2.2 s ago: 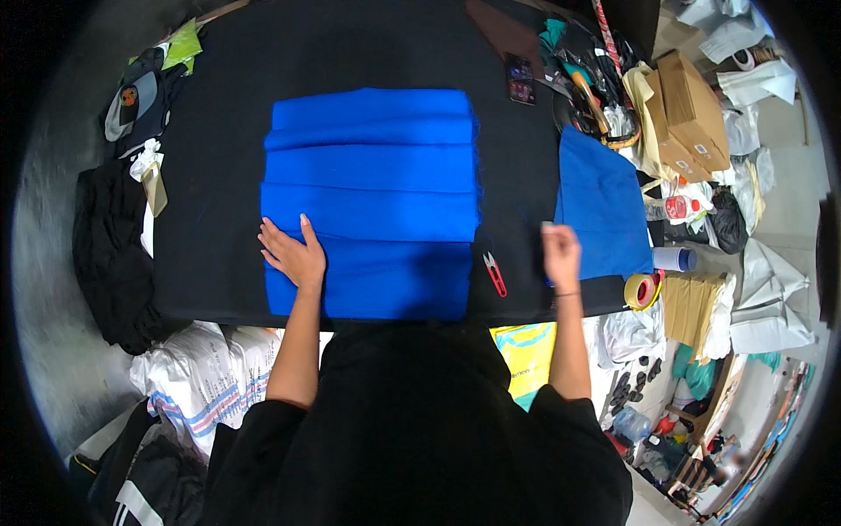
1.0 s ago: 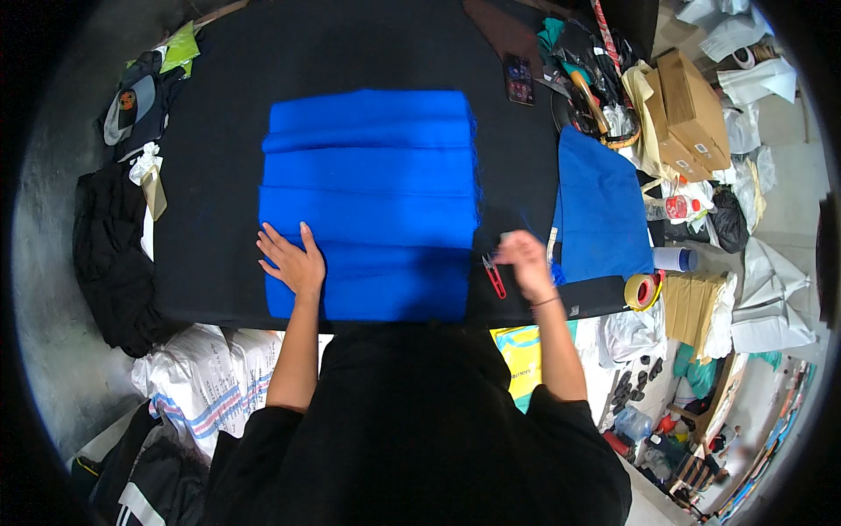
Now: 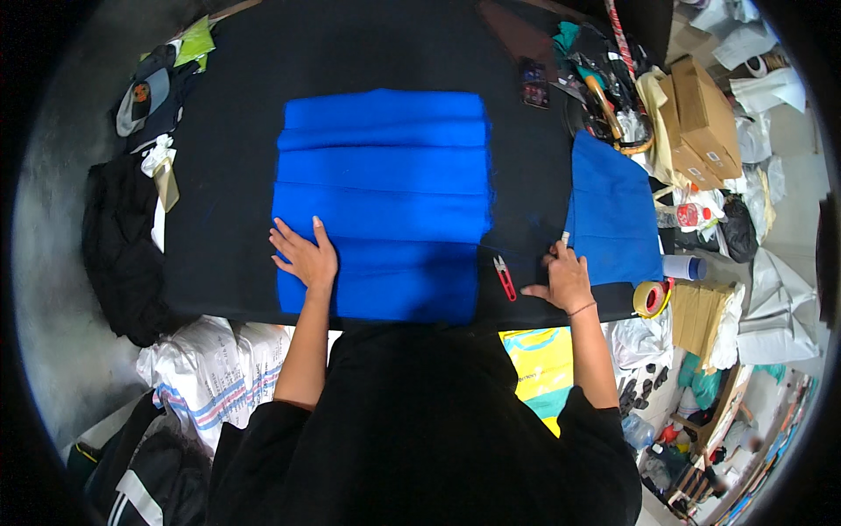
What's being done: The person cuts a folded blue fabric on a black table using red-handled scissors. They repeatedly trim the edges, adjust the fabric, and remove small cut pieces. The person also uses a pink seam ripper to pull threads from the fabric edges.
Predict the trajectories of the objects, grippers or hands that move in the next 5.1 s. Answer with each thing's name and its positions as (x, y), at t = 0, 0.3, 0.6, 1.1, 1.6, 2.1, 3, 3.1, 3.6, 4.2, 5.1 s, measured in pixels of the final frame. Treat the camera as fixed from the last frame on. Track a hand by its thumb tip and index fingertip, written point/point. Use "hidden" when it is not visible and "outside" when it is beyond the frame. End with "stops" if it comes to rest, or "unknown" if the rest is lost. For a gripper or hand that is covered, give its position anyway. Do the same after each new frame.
right hand: (534, 276)/(548, 260) (494, 252)/(492, 252) (558, 237)/(562, 242) (511, 234)/(513, 246) (576, 236)/(578, 241) (512, 222)/(506, 236) (565, 220)/(563, 234) (520, 247)/(534, 244) (514, 244)/(522, 256) (469, 236)/(482, 248) (455, 245)/(467, 253)

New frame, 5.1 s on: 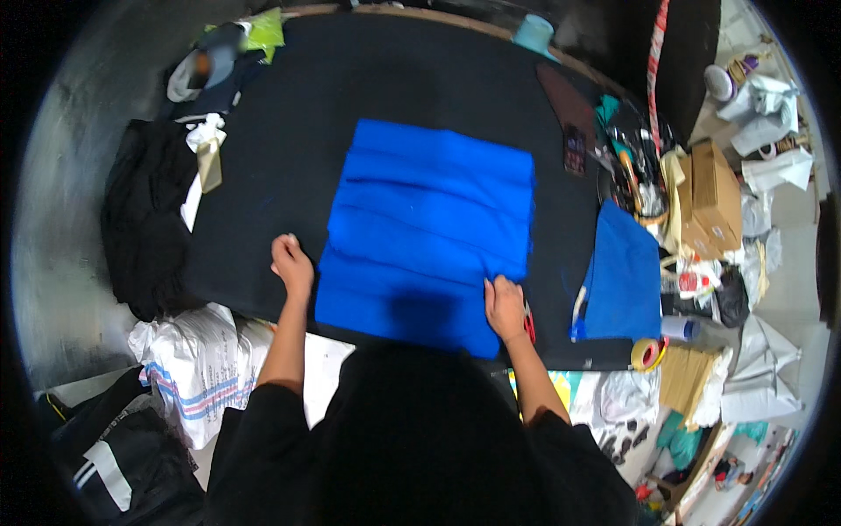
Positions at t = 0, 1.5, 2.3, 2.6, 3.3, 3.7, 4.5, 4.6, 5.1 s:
left hand: (300, 245)/(299, 247) (360, 266)/(344, 248) (329, 242)/(328, 247) (341, 253)/(332, 242) (402, 268)/(388, 239) (401, 268)/(387, 239) (341, 252)/(336, 250) (341, 254)/(337, 251) (352, 258)/(346, 250)
right hand: (489, 290)/(498, 298) (523, 280)/(528, 293) (488, 290)/(506, 296) (489, 289)/(506, 295) (573, 283)/(567, 301) (603, 294)/(597, 311) (551, 321)/(561, 328) (552, 320)/(561, 328) (524, 293)/(526, 304)

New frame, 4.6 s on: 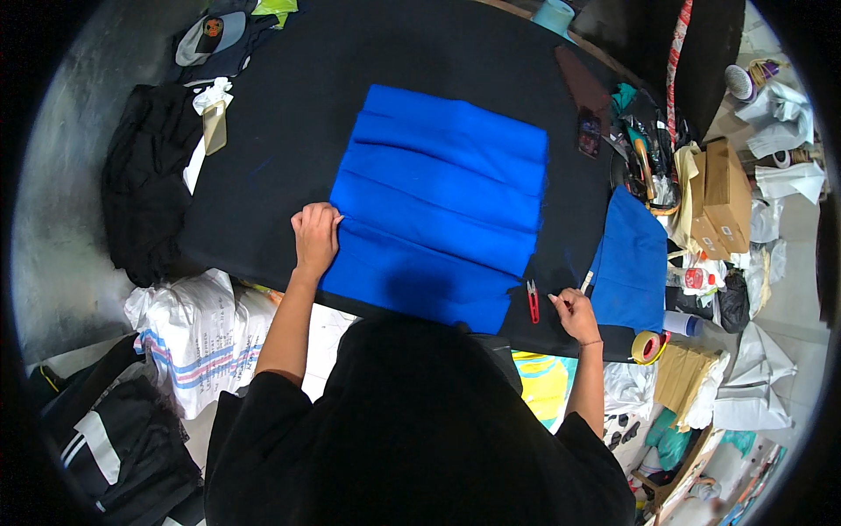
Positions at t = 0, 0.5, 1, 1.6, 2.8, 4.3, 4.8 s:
left hand: (340, 217)/(336, 214) (351, 222)/(345, 213) (347, 222)/(338, 217) (348, 218)/(342, 218) (393, 243)/(381, 209) (327, 238)/(325, 226) (450, 282)/(458, 258)
right hand: (553, 298)/(562, 307) (527, 268)/(528, 279) (504, 269)/(510, 277) (503, 267)/(508, 275) (559, 270)/(553, 278) (583, 312)/(588, 317) (579, 323)/(605, 312)

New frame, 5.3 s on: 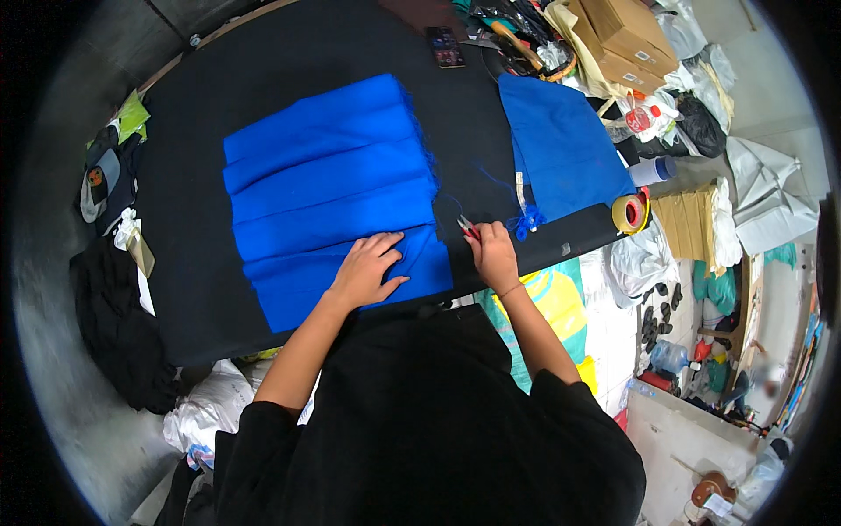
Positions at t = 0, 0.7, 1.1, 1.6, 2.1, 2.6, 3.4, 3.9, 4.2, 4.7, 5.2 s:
red thread snips: (470, 230) (451, 222) (449, 220) (446, 224) (444, 223) (458, 243) (447, 248) (447, 244) (451, 260) (477, 247) (461, 252)
left hand: (404, 279)/(400, 260) (429, 279)/(429, 230) (428, 276)/(432, 235) (426, 275)/(429, 244) (426, 276)/(430, 243) (428, 268)/(425, 263) (429, 273)/(429, 268) (408, 272)/(412, 260) (381, 283)/(380, 263) (327, 304)/(328, 296) (322, 326)/(328, 321)
right hand: (472, 237)/(478, 227) (449, 216)/(453, 225) (448, 213)/(454, 223) (444, 214)/(450, 226) (443, 216)/(449, 226) (457, 234)/(461, 248) (445, 241)/(450, 249) (431, 254)/(453, 251) (438, 269)/(465, 263) (457, 243)/(480, 255) (459, 259)/(460, 248)

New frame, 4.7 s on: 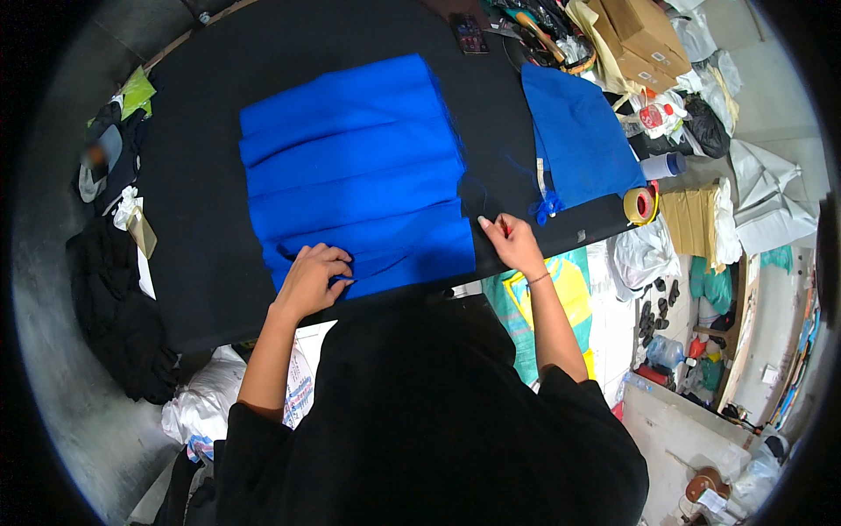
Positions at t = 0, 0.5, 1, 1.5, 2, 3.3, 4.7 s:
red thread snips: (499, 229) (483, 234) (478, 235) (470, 274) (486, 248) (495, 250) (466, 272)
left hand: (345, 284)/(347, 276) (339, 307)/(346, 302) (336, 308)/(343, 299) (321, 307)/(323, 296) (314, 308)/(317, 300) (290, 287)/(286, 288) (291, 326)/(287, 315)
right hand: (480, 225)/(502, 238) (481, 240)/(482, 229) (478, 242)/(478, 231) (453, 290)/(456, 275) (482, 253)/(491, 245) (471, 268)/(469, 256) (460, 276)/(465, 261)

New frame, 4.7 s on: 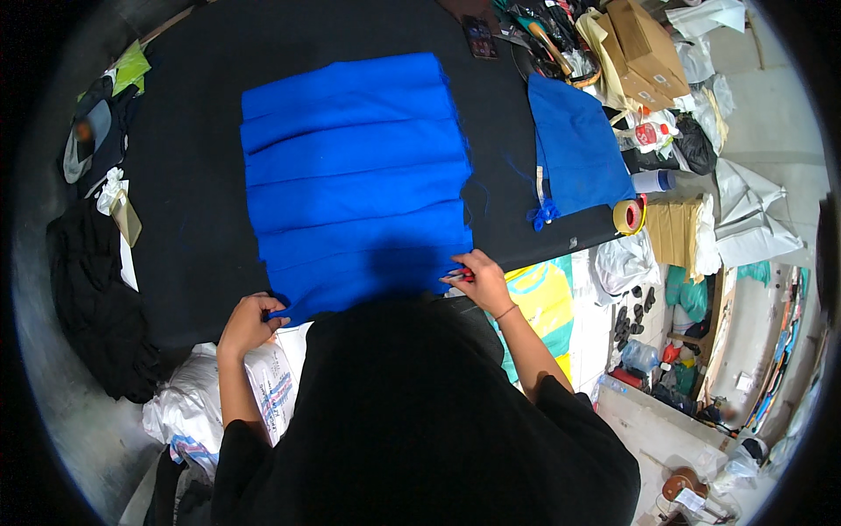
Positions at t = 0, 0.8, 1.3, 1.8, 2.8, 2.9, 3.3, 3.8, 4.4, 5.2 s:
red thread snips: (463, 274) (474, 202) (481, 212) (490, 223) (487, 228) (484, 227) (481, 228) (482, 229) (483, 235) (491, 239)
left hand: (284, 324)/(280, 313) (277, 245)/(263, 237) (266, 250)/(257, 250) (266, 276)/(261, 258) (278, 277)/(277, 272) (277, 275)/(277, 271) (275, 272)/(275, 278) (277, 277)/(271, 284) (278, 279)/(271, 277) (275, 268)/(271, 283)
right hand: (456, 276)/(462, 262) (455, 212)/(467, 204) (456, 216)/(465, 213) (474, 230)/(479, 220) (467, 234)/(472, 234) (466, 233)/(474, 234) (464, 233)/(478, 236) (464, 234)/(477, 238) (462, 241)/(470, 238) (471, 242)/(483, 248)

